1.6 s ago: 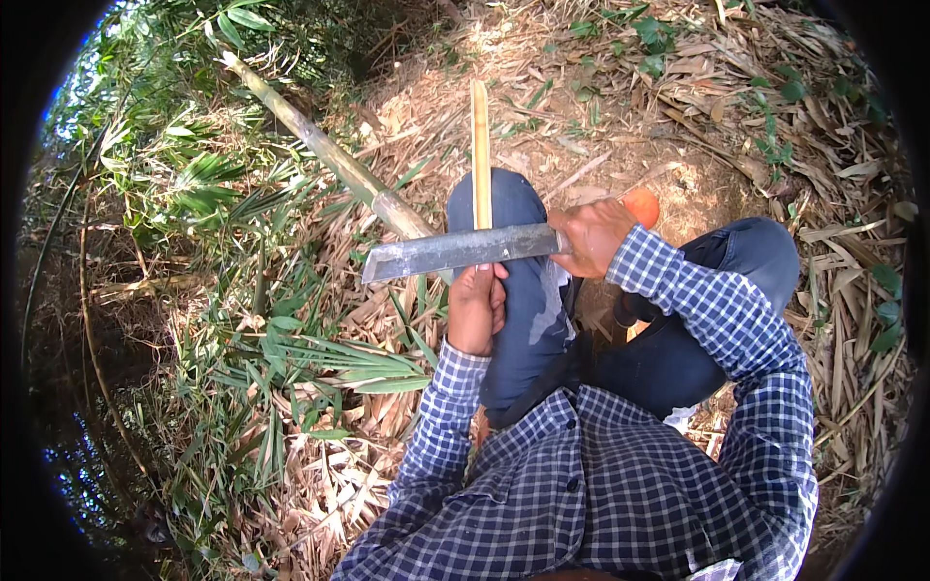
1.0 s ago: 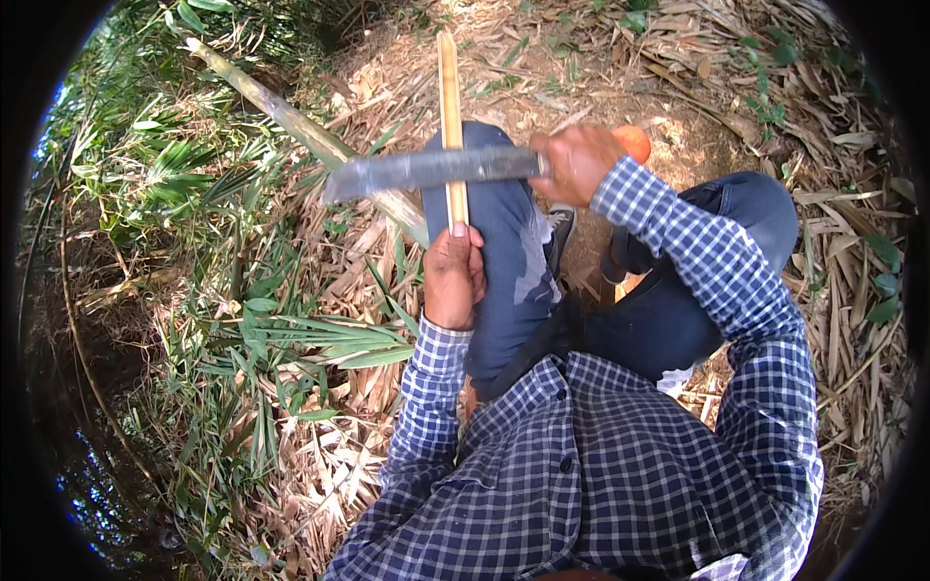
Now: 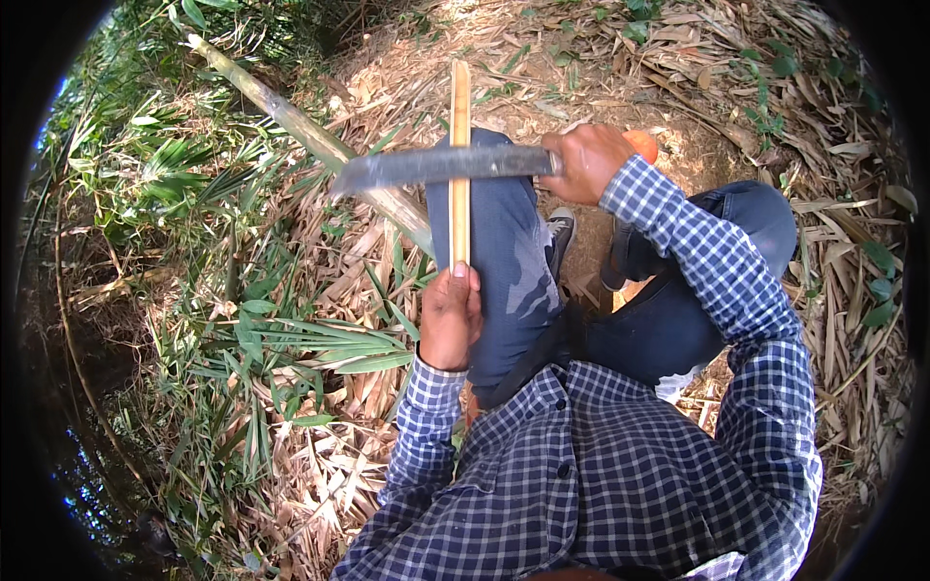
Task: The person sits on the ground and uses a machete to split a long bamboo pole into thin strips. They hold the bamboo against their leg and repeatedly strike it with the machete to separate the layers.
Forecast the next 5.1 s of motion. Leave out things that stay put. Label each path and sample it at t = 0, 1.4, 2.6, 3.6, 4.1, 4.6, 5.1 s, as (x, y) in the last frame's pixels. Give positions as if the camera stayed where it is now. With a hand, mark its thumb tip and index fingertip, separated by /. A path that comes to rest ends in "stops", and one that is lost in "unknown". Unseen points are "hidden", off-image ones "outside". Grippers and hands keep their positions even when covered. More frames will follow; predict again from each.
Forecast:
machete with orange handle: (497, 161) (506, 138) (487, 209) (503, 124) (502, 161) (511, 204) (518, 204)
thin yellow bamboo strip: (459, 186) (462, 203) (458, 214) (466, 214) (456, 201) (458, 226) (465, 206)
left hand: (457, 266)/(476, 287) (454, 293)/(473, 319) (460, 305)/(480, 329) (466, 298)/(483, 323) (459, 277)/(474, 301) (456, 307)/(470, 332) (462, 285)/(490, 299)
right hand: (553, 179)/(553, 160) (548, 161)/(554, 137) (545, 206)/(544, 183) (556, 152)/(558, 134) (557, 193)/(558, 171) (573, 197)/(572, 174) (578, 223)/(580, 201)

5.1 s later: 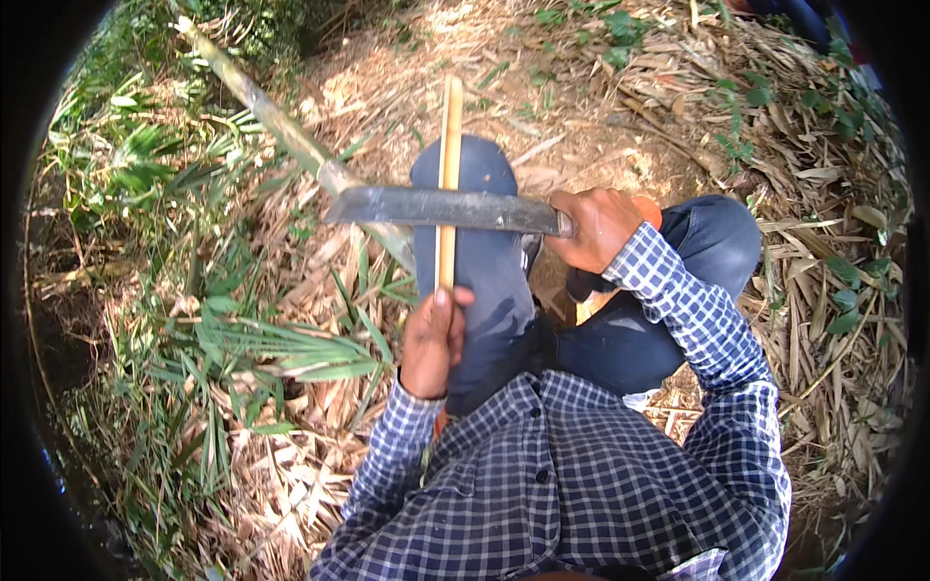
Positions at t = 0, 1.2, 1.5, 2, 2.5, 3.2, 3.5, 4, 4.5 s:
machete with orange handle: (497, 212) (485, 192) (486, 254) (496, 242) (502, 157) (516, 81) (471, 214) (486, 265) (502, 173)
thin yellow bamboo strip: (446, 211) (435, 212) (444, 208) (441, 213) (443, 217) (439, 221) (426, 215) (439, 230) (440, 233)
left hand: (439, 289)/(466, 304) (431, 291)/(459, 283) (427, 294)/(451, 290) (438, 300)/(447, 278) (439, 308)/(447, 286) (429, 309)/(443, 290) (418, 285)/(441, 285) (423, 304)/(447, 312) (421, 320)/(445, 329)
right hand: (556, 233)/(558, 212) (545, 212)/(545, 193) (548, 265)/(547, 240) (557, 246)/(559, 226) (553, 196)/(555, 182) (549, 126)/(557, 118) (542, 242)/(543, 223) (549, 262)/(550, 244) (558, 210)/(564, 195)

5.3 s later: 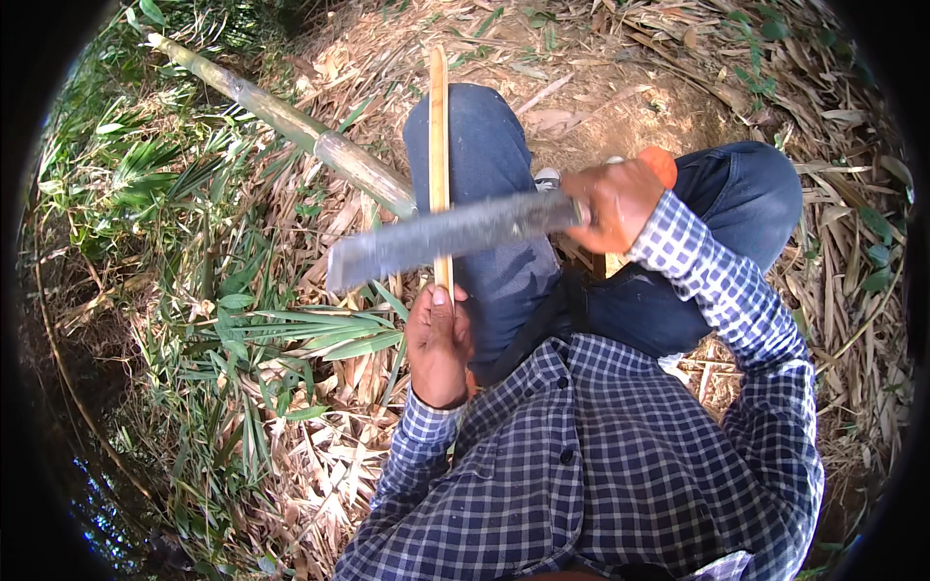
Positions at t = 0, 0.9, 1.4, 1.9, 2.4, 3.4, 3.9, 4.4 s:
machete with orange handle: (506, 219) (520, 71) (504, 114) (510, 150) (505, 207) (496, 167) (486, 116) (483, 163)
thin yellow bamboo strip: (440, 193) (449, 192) (454, 198) (451, 204) (449, 202) (445, 208) (443, 204) (449, 213)
left hand: (437, 288)/(461, 293) (439, 298)/(463, 309) (453, 300)/(479, 305) (447, 304)/(475, 314) (446, 303)/(469, 316) (442, 311)/(459, 328) (443, 310)/(461, 326) (446, 314)/(466, 332)
right hand: (574, 214)/(574, 194) (580, 128)/(584, 109) (582, 162)/(584, 144) (582, 161)/(584, 144) (564, 183)/(566, 164) (556, 155)/(553, 136) (552, 137)/(548, 120) (548, 147)/(543, 131)

